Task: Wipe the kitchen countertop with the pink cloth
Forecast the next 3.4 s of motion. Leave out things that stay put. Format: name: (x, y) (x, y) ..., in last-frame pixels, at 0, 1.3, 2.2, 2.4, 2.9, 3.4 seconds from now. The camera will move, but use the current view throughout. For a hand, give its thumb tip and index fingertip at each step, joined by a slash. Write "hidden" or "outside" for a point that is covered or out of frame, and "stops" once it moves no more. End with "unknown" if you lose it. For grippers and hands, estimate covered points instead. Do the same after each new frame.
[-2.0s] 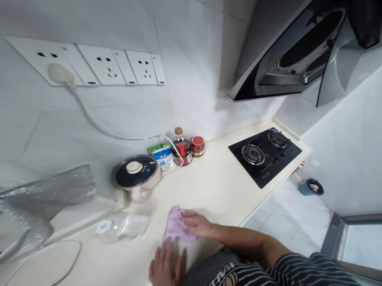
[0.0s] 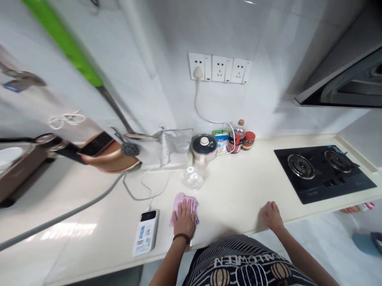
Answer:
pink cloth: (185, 208) (185, 215) (228, 199) (210, 188) (172, 181) (215, 168)
clear plastic bottle: (193, 177) (221, 192) (253, 180) (259, 178) stops
left hand: (192, 211)/(191, 200) (195, 217)/(192, 205) (236, 207)/(236, 194) (217, 192)/(216, 182) (181, 181)/(175, 175) (223, 172)/(220, 163)
right hand: (265, 212)/(267, 202) (228, 196)/(219, 182) unknown

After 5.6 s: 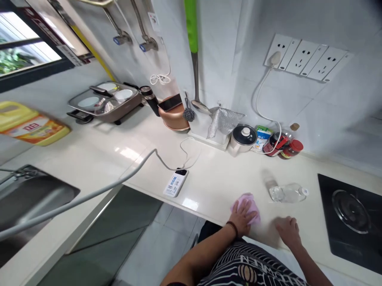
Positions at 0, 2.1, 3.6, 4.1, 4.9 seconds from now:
pink cloth: (246, 208) (194, 186) (223, 190) (230, 188) (241, 184)
clear plastic bottle: (288, 193) hidden (285, 194) (266, 175) (262, 173)
left hand: (249, 226)/(254, 210) (201, 193)/(198, 181) (228, 202)/(229, 189) unknown

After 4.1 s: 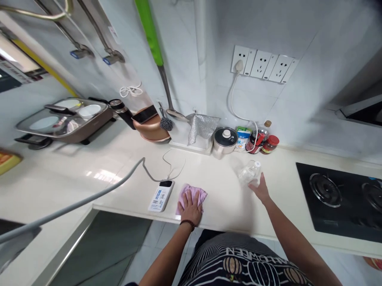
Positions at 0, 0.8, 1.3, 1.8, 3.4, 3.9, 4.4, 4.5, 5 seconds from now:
pink cloth: (220, 190) (230, 185) (192, 160) (226, 164) (222, 171) (229, 167) (213, 190) (195, 182) (202, 212)
right hand: (249, 183)/(261, 172) (270, 224)/(274, 214) (269, 225)/(273, 213) (267, 226)/(270, 211) unknown

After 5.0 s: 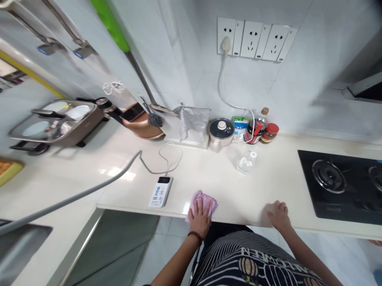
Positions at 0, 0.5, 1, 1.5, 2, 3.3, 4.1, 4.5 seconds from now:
pink cloth: (203, 205) (250, 197) (205, 173) (241, 199) (241, 195) hidden (258, 150) (263, 150)
clear plastic bottle: (247, 162) (247, 162) (247, 162) (247, 162) (248, 161) (210, 165) stops
left hand: (208, 217)/(210, 202) (255, 210)/(260, 199) (214, 179)/(210, 170) (239, 190)/(236, 178) (250, 171)/(243, 154) (196, 187)/(186, 178) (191, 197)/(185, 186) (192, 197)/(187, 187)

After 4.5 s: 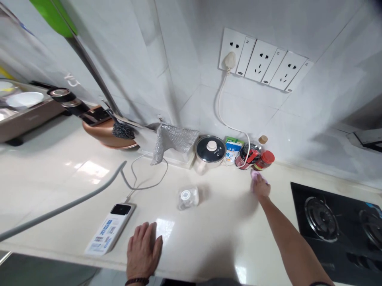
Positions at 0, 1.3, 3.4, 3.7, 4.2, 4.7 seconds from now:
pink cloth: (255, 179) (243, 224) (276, 235) (292, 220) (222, 218) (296, 250)
right hand: (257, 180)/(258, 175) (244, 227)/(242, 217) (276, 238)/(276, 227) (294, 220)/(295, 217) (222, 220)/(219, 210) (296, 247)/(295, 236)

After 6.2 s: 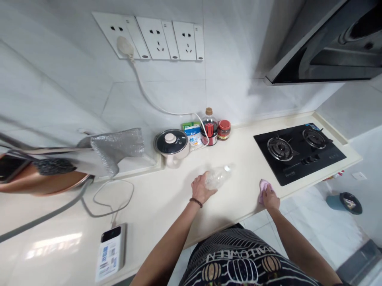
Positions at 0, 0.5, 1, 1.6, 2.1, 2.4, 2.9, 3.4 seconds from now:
pink cloth: (264, 191) (228, 199) (250, 168) (207, 198) (236, 197) (188, 199) (176, 235) (240, 206)
clear plastic bottle: (217, 176) (205, 172) (193, 167) stops
right hand: (265, 189)/(266, 185) (229, 200)/(225, 193) (249, 169)/(251, 164) (209, 206)/(202, 200) (236, 202)/(231, 196) (191, 208)/(183, 202) (180, 244)/(168, 241) (242, 213)/(234, 208)

